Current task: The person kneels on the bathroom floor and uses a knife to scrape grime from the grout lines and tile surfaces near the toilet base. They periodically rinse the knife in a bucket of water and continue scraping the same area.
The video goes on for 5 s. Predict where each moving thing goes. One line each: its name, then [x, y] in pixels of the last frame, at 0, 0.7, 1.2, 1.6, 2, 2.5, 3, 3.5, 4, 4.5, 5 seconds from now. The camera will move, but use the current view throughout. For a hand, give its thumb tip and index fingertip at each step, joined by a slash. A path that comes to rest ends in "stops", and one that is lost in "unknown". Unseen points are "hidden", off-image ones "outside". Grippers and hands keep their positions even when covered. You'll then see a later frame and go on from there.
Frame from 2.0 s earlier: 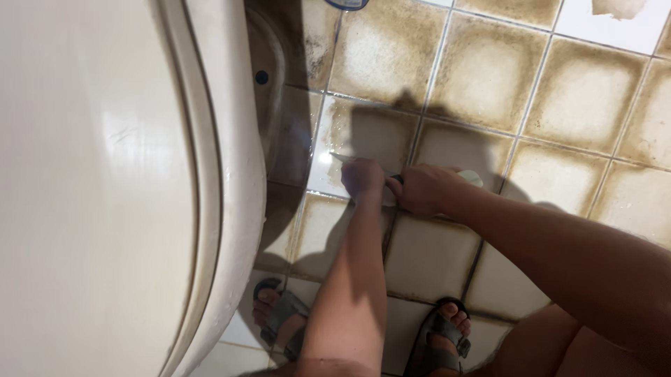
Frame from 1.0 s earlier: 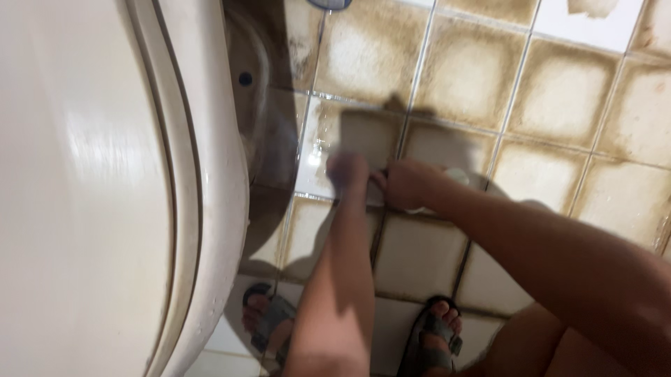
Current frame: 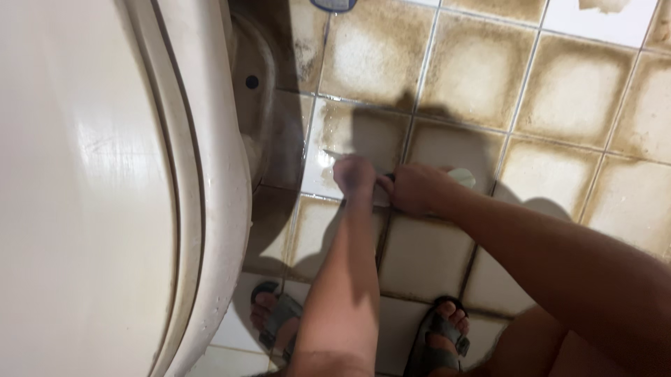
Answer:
black-handled kitchen knife: [370, 170] [367, 179] [369, 169] [373, 166] [372, 158] [376, 164] [372, 159] [371, 148] stops
left hand: [356, 165]/[360, 171] [353, 162]/[354, 165] [359, 167]/[355, 171] [366, 163]/[363, 167] [366, 153]/[364, 158] [367, 155]/[364, 159] [369, 156]/[363, 157] [357, 144]/[360, 153] [349, 138]/[354, 148] [358, 138]/[352, 140] [358, 142]/[355, 145]
right hand: [375, 182]/[401, 194] [377, 184]/[402, 197] [377, 178]/[402, 192] [378, 173]/[400, 182] [375, 177]/[392, 187] [378, 169]/[402, 182] [375, 168]/[399, 180] [395, 202]/[382, 155] [369, 162]/[395, 175] [371, 161]/[403, 177] [378, 168]/[402, 176]

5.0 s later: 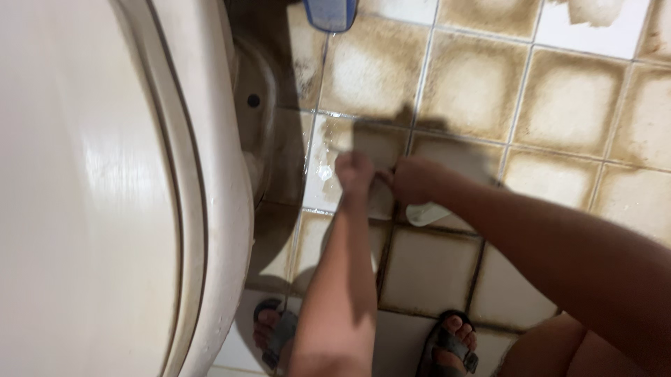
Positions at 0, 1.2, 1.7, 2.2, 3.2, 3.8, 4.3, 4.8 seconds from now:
black-handled kitchen knife: [372, 164] [369, 176] [367, 177] [370, 193] [387, 184] [365, 175] [368, 171] [370, 169]
left hand: [358, 153]/[356, 157] [355, 151]/[350, 159] [356, 168]/[356, 172] [337, 212]/[312, 206] [337, 201]/[348, 198] [335, 155]/[337, 167] [349, 142]/[352, 152] [367, 150]/[356, 155]
right hand: [379, 180]/[403, 188] [372, 180]/[396, 183] [365, 186]/[389, 207] [349, 210]/[359, 228] [384, 182]/[398, 231] [375, 189]/[385, 196] [373, 181]/[392, 198] [377, 183]/[394, 195]

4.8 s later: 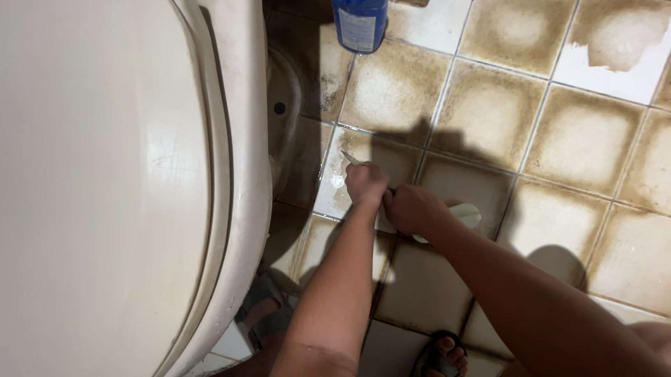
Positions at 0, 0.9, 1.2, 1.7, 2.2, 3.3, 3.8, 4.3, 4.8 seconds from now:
black-handled kitchen knife: [377, 181] [378, 177] [378, 178] [376, 175] [375, 175] [375, 163] [376, 155] [380, 163] [378, 149]
left hand: [377, 163]/[367, 167] [363, 152]/[367, 163] [374, 167]/[372, 169] [368, 154]/[374, 168] [375, 155]/[374, 164] [374, 155]/[381, 167] [378, 158]/[379, 168] [380, 151]/[381, 160] [375, 152]/[381, 158]
right hand: [382, 195]/[398, 208] [382, 187]/[402, 204] [382, 183]/[400, 202] [384, 183]/[402, 199] [385, 185]/[399, 199] [382, 169]/[398, 183] [384, 172]/[401, 184] [389, 173]/[407, 184] [388, 164]/[406, 177]

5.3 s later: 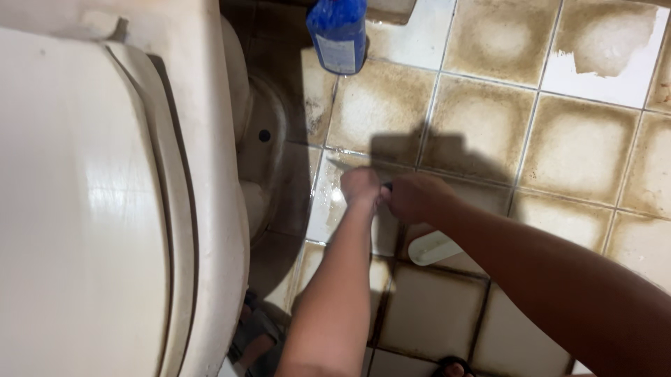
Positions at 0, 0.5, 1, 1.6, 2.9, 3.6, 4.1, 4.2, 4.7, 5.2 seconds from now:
left hand: [375, 173]/[383, 185] [362, 164]/[371, 170] [373, 169]/[379, 175] [367, 165]/[375, 172] [376, 184]/[375, 189] [369, 184]/[375, 190] [379, 182]/[381, 192] [375, 174]/[377, 183] [383, 175]/[382, 181] [375, 183]/[375, 189]
right hand: [382, 189]/[399, 199] [379, 183]/[395, 186] [380, 181]/[401, 193] [380, 183]/[400, 193] [401, 245]/[396, 213] [383, 193]/[404, 205] [381, 190]/[396, 195] [381, 199]/[395, 205] [387, 194]/[403, 199] [388, 198]/[401, 201]

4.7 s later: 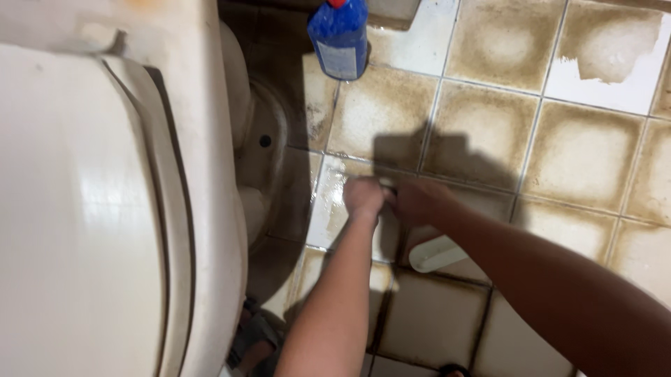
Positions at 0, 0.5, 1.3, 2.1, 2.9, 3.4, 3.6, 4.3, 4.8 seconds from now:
black-handled kitchen knife: [377, 186] [373, 177] [367, 209] [368, 214] outside outside outside outside outside
left hand: [382, 180]/[380, 186] [374, 189]/[374, 195] [362, 204]/[367, 215] [364, 203]/[372, 213] outside outside outside outside outside
right hand: [386, 200]/[402, 204] [386, 204]/[399, 206] [386, 236]/[391, 230] [380, 236]/[395, 243] outside outside outside outside outside

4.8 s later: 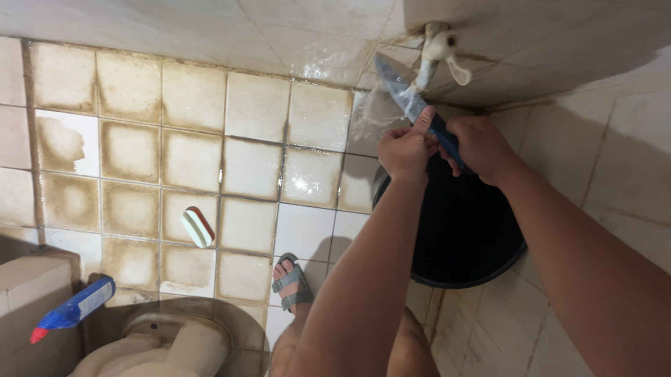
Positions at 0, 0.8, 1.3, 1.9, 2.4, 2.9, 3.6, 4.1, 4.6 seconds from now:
black-handled kitchen knife: [418, 110] [386, 105] [360, 130] [398, 229] [377, 239] [345, 249] [296, 318] [307, 347] [308, 345]
black plastic bucket: [453, 215] [453, 215] [453, 215] [453, 215] [403, 228] [385, 234] [352, 289] [369, 312] [383, 315]
cream plastic tap handle: [457, 68] [475, 76] [388, 155] [388, 155] [388, 155] hidden hidden hidden hidden
left hand: [424, 106]/[414, 128] [408, 106]/[408, 118] [396, 150]/[390, 152] [422, 255]/[411, 240] [399, 255]/[391, 245] [363, 267]/[355, 259] [321, 335]/[314, 331] [329, 359]/[322, 355] [330, 359]/[322, 355]
right hand: [450, 129]/[442, 150] [458, 94]/[467, 93] [405, 163]/[412, 155] [465, 244]/[468, 230] [444, 211]/[466, 187] [437, 204]/[443, 189] [371, 282]/[384, 274] [381, 314]/[390, 311] [369, 315]/[382, 317]

